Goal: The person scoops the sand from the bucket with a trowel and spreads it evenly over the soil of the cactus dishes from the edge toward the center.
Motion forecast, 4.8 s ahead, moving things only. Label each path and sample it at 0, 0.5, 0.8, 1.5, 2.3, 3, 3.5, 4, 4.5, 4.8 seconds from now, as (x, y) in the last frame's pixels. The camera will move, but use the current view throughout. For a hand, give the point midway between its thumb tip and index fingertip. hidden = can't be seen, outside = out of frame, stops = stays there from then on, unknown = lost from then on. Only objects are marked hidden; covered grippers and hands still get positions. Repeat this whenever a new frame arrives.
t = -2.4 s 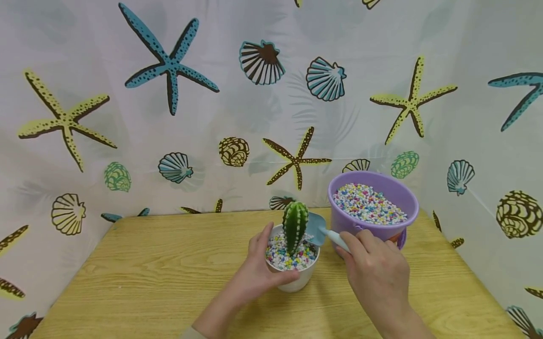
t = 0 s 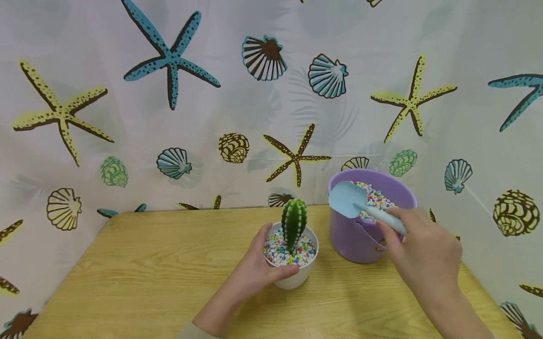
light blue plastic trowel: (363, 207) (384, 198) (389, 200) (396, 207) (407, 207) (406, 208) (399, 208) (394, 207) (382, 200) (382, 200)
right hand: (358, 212) (377, 202) (378, 201) (384, 203) (396, 204) (396, 201) (385, 204) (376, 204) (366, 198) (367, 198)

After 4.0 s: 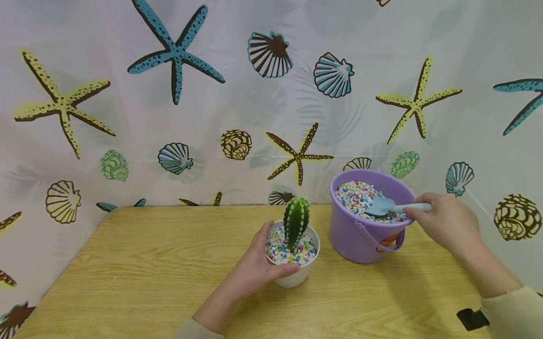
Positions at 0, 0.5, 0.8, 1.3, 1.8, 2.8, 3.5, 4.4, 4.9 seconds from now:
light blue plastic trowel: (395, 208) (384, 201) (384, 201) (383, 201) (382, 200) (385, 198) (387, 201) stops
right hand: (378, 204) (368, 198) (368, 198) (367, 199) (367, 198) (373, 198) (376, 203) stops

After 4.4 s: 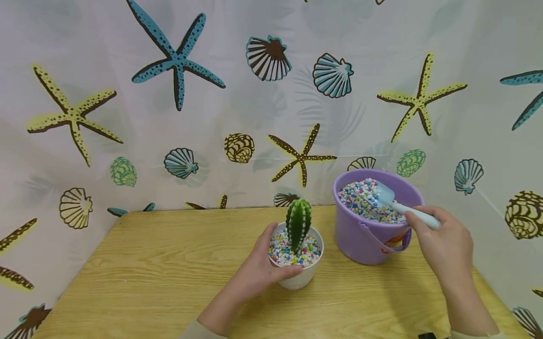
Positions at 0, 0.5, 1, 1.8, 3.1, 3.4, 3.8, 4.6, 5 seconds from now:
light blue plastic trowel: (394, 203) (392, 203) (388, 205) (371, 215) (351, 235) (347, 238) (345, 240) (341, 239) (340, 237)
right hand: (382, 206) (381, 206) (376, 207) (363, 217) (346, 232) (343, 234) (341, 236) (336, 236) (335, 233)

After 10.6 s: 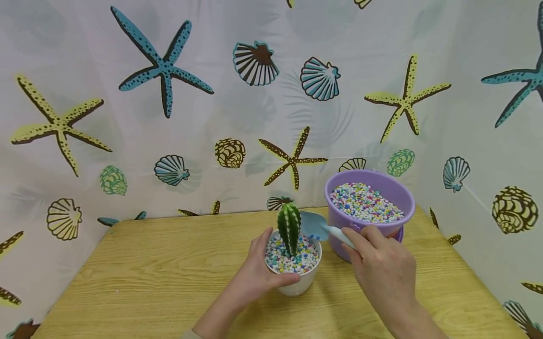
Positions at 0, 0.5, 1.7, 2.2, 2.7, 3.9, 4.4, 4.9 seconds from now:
light blue plastic trowel: (325, 229) (324, 230) (341, 216) (355, 210) (368, 202) (384, 204) (388, 211) (385, 212)
right hand: (322, 230) (321, 233) (335, 221) (348, 214) (360, 205) (371, 201) (373, 205) (372, 205)

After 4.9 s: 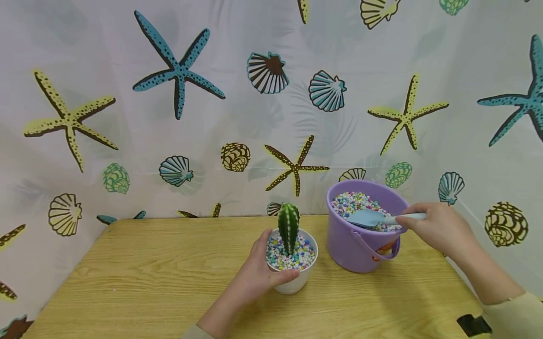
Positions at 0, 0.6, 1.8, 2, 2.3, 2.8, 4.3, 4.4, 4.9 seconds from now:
light blue plastic trowel: (384, 219) (381, 219) (367, 210) (368, 210) (367, 210) (368, 210) (377, 210) stops
right hand: (372, 213) (368, 211) (352, 207) (352, 206) (351, 206) (354, 206) (364, 209) stops

